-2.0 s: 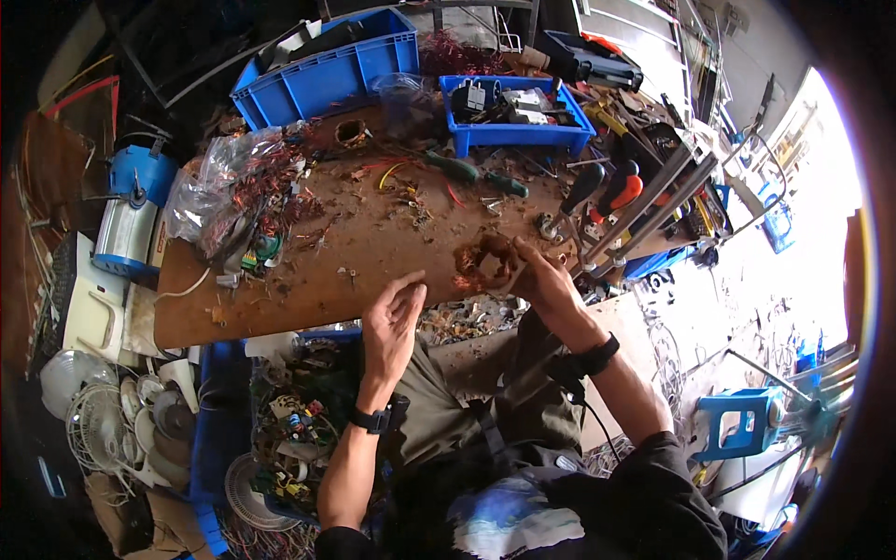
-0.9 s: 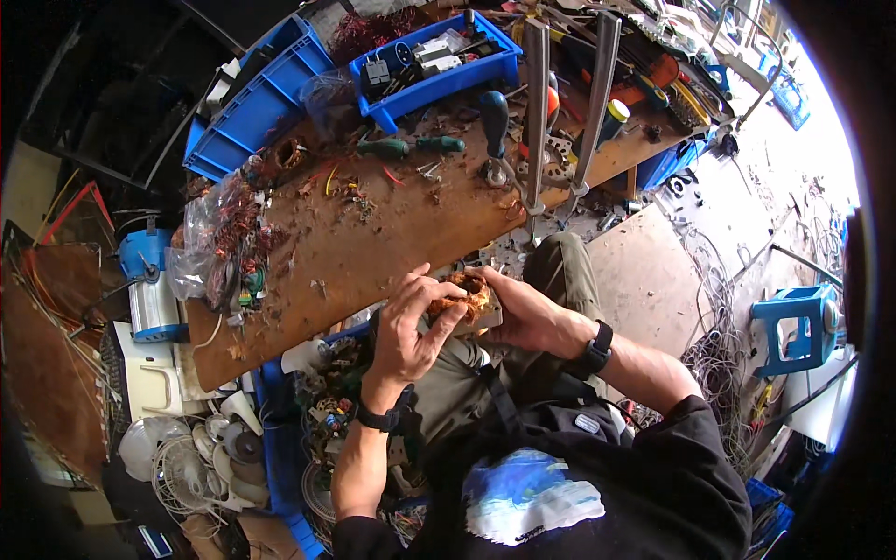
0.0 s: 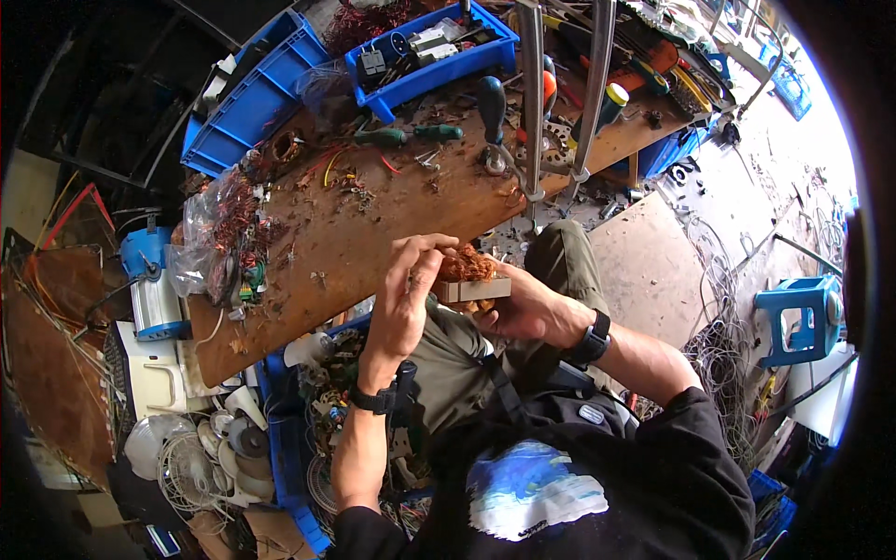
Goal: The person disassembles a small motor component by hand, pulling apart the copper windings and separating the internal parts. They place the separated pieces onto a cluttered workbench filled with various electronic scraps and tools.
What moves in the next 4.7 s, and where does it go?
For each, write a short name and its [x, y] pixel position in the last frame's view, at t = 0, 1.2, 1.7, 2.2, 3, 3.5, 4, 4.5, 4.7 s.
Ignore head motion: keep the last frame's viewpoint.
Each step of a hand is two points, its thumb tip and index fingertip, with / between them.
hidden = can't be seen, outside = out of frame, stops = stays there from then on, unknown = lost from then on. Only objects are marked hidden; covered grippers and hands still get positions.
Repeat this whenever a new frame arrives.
square motor stator with copper windings: [470, 280] [486, 301] [460, 285] [411, 283] [425, 98] [413, 110] [415, 121] stops
left hand: [434, 252]/[453, 250] [457, 295]/[462, 278] [403, 308]/[403, 282] [336, 388]/[331, 381] [340, 411]/[336, 399] [355, 412]/[352, 403] [370, 402]/[368, 391] [408, 325]/[407, 316] [459, 254]/[456, 244]
right hand: [481, 252]/[457, 271] [483, 260]/[460, 280] [473, 251]/[463, 251] [414, 264]/[426, 248] [430, 102]/[423, 86] [432, 133]/[409, 120] [481, 209]/[468, 194] [582, 266]/[574, 248] [613, 275]/[609, 256]

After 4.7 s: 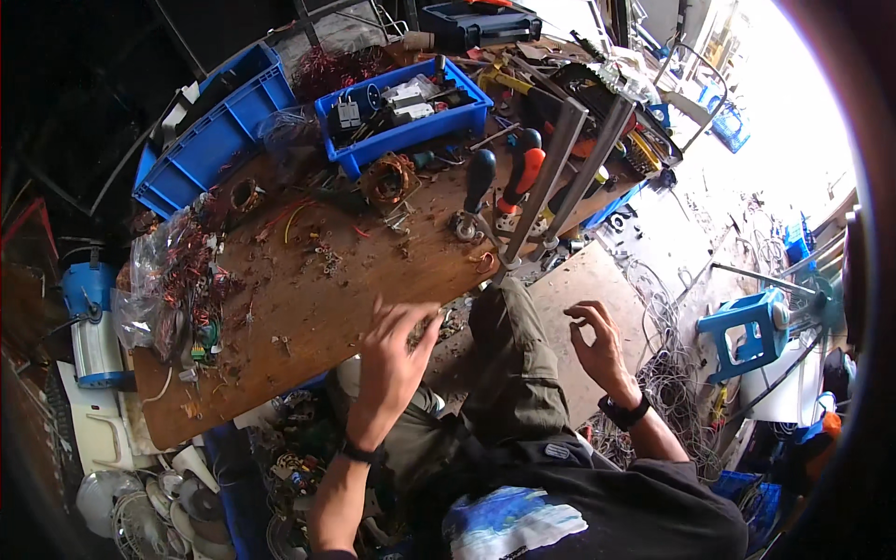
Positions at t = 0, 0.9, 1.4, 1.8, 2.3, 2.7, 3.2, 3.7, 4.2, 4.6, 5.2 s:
small bunch of copper wire scraps: hidden hidden [464, 361] [506, 355] [531, 348] [492, 362] [459, 394] [449, 397] [495, 383] [509, 380] [494, 375]
left hand: [437, 320]/[433, 310] [462, 269]/[457, 262] [456, 366]/[456, 350] [438, 332]/[433, 319] [406, 258]/[396, 249] [427, 331]/[422, 314] [457, 399]/[453, 382] [445, 414]/[436, 402] [408, 428]/[399, 419] [350, 401]/[339, 391] [297, 335]/[290, 328]
right hand: [573, 328]/[570, 311] [574, 338]/[570, 329] [473, 359]/[468, 354] [506, 350]/[501, 345] [531, 347]/[530, 341] [499, 354]/[489, 349] [468, 386]/[454, 390] [467, 385]/[459, 388] [503, 387]/[498, 377] [517, 369]/[508, 369] [502, 370]/[495, 371]

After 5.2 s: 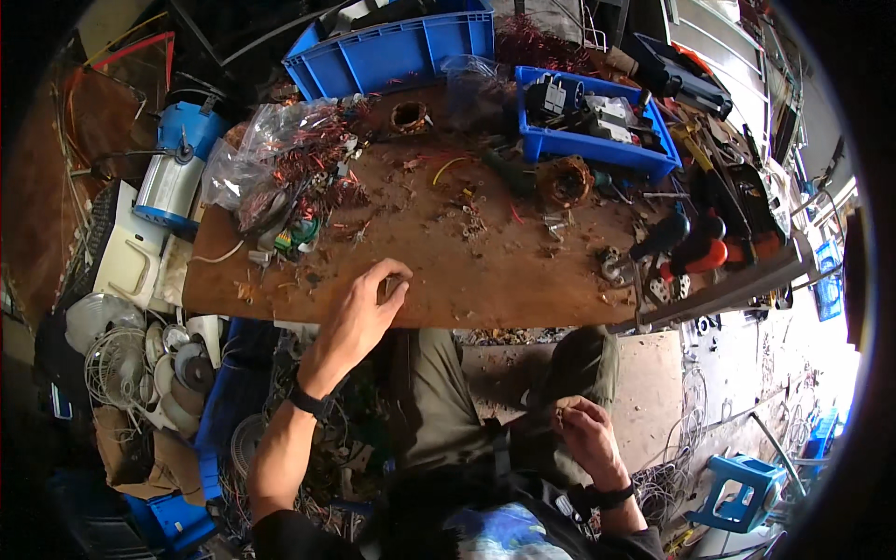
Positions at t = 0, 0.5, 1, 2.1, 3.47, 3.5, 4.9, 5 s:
small bunch of copper wire scraps: [556, 414] [539, 377] [475, 284] [494, 283] [503, 308] [503, 309] [446, 265] [448, 264]
left hand: [408, 286]/[403, 275] [460, 214]/[457, 204] [456, 242]/[454, 229] [438, 228]/[438, 222] [392, 195]/[387, 190] [393, 195]/[387, 191] [378, 230]/[384, 218] [378, 230]/[385, 220]
right hand: [565, 414]/[559, 412] [543, 367]/[535, 375] [500, 274]/[483, 279] [504, 273]/[493, 284] [509, 292]/[499, 309] [509, 292]/[499, 309] [445, 257]/[441, 269] [447, 255]/[443, 267]

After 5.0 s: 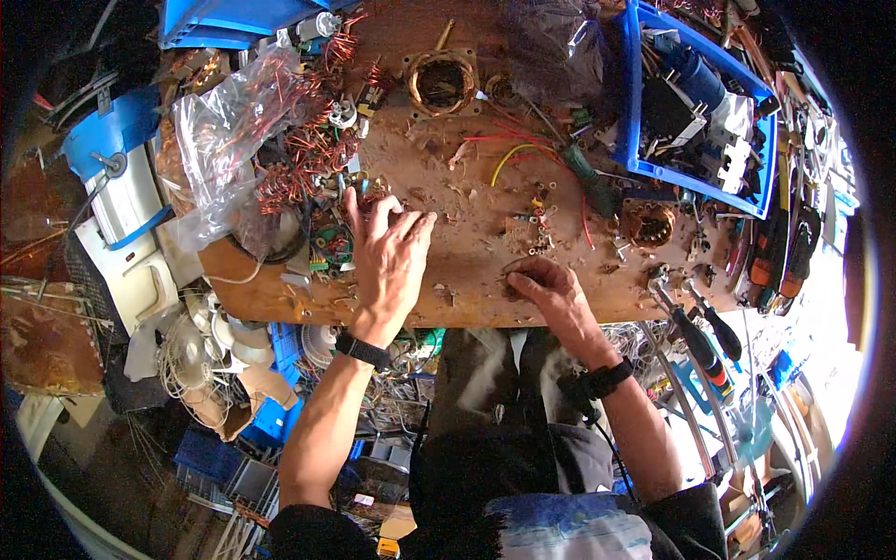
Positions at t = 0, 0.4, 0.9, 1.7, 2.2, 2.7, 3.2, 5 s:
small bunch of copper wire scraps: [514, 280] [514, 275] [503, 270] [496, 265] [509, 279] [497, 282] [512, 301] [479, 298]
left hand: [426, 230]/[430, 213] [436, 234]/[438, 225] [459, 246]/[462, 229] [482, 283]/[489, 264] [426, 204]/[423, 195] [489, 300]/[495, 286] [407, 283]/[405, 267] [406, 259]/[403, 243]
right hand: [514, 276]/[507, 276] [514, 272]/[504, 271] [509, 261]/[501, 252] [498, 257]/[488, 249] [518, 267]/[503, 266] [514, 273]/[491, 271] [516, 288]/[502, 289] [483, 280]/[470, 285]

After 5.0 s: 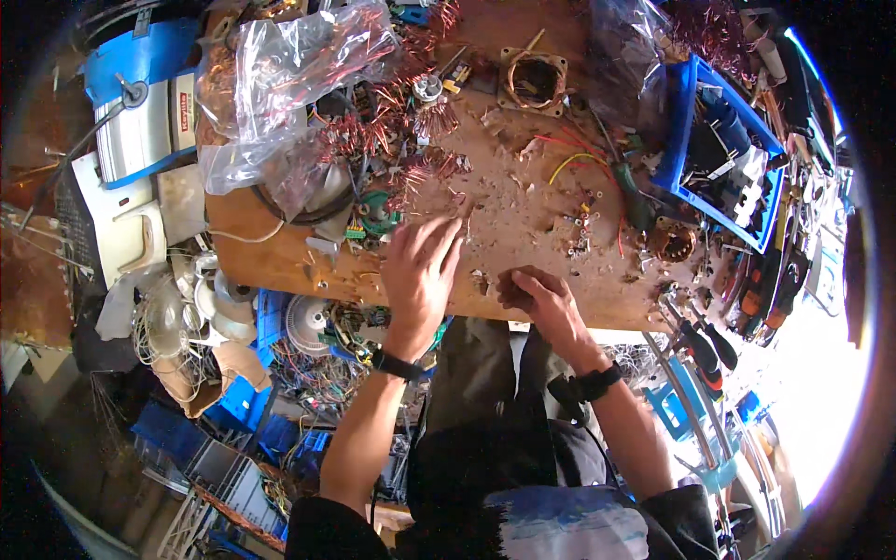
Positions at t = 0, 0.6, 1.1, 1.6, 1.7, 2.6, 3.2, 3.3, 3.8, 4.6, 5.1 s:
small bunch of copper wire scraps: [512, 290] [522, 295] [499, 284] [528, 286] [533, 288] [550, 292] [511, 271] [504, 276] [500, 304] [534, 306] [569, 303]
left hand: [455, 238]/[457, 222] [432, 240]/[425, 222] [455, 279]/[450, 269] [473, 240]/[466, 234] [471, 231]/[463, 225] [466, 224]/[462, 213] [461, 268]/[457, 251] [471, 280]/[467, 261] [501, 310]/[495, 283] [519, 320]/[515, 305] [478, 239]/[474, 234]
right hand: [520, 272]/[504, 277] [531, 276]/[513, 282] [513, 272]/[496, 272] [538, 271]/[518, 275] [543, 275]/[525, 278] [551, 299]/[546, 277] [517, 273]/[512, 250] [512, 266]/[500, 249] [507, 299]/[495, 268] [538, 284]/[523, 296] [577, 290]/[565, 291]

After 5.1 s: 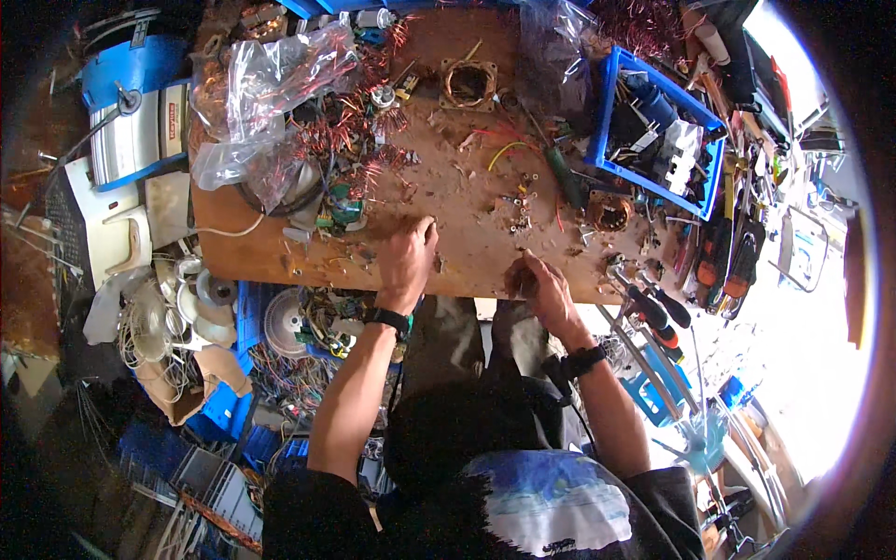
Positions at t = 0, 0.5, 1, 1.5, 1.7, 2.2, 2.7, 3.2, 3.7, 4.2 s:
small bunch of copper wire scraps: [519, 279] [487, 290] [493, 291] [484, 283] [481, 283] [481, 279] [482, 278] [483, 280] [478, 281] [500, 280]
left hand: [432, 227]/[429, 222] [483, 299]/[480, 284] [390, 279]/[384, 273] [327, 272]/[322, 268] [337, 265]/[333, 261] [339, 286]/[326, 281] [318, 323]/[313, 317] [330, 347]/[327, 340] [327, 339]/[321, 334] [347, 315]/[340, 302]
right hand: [525, 265]/[515, 268] [489, 273]/[476, 275] [488, 274]/[480, 277] [482, 277]/[478, 273] [482, 270]/[474, 278] [478, 284]/[473, 270] [482, 279]/[473, 271] [478, 270]/[472, 274] [476, 265]/[468, 270] [501, 287]/[493, 266]

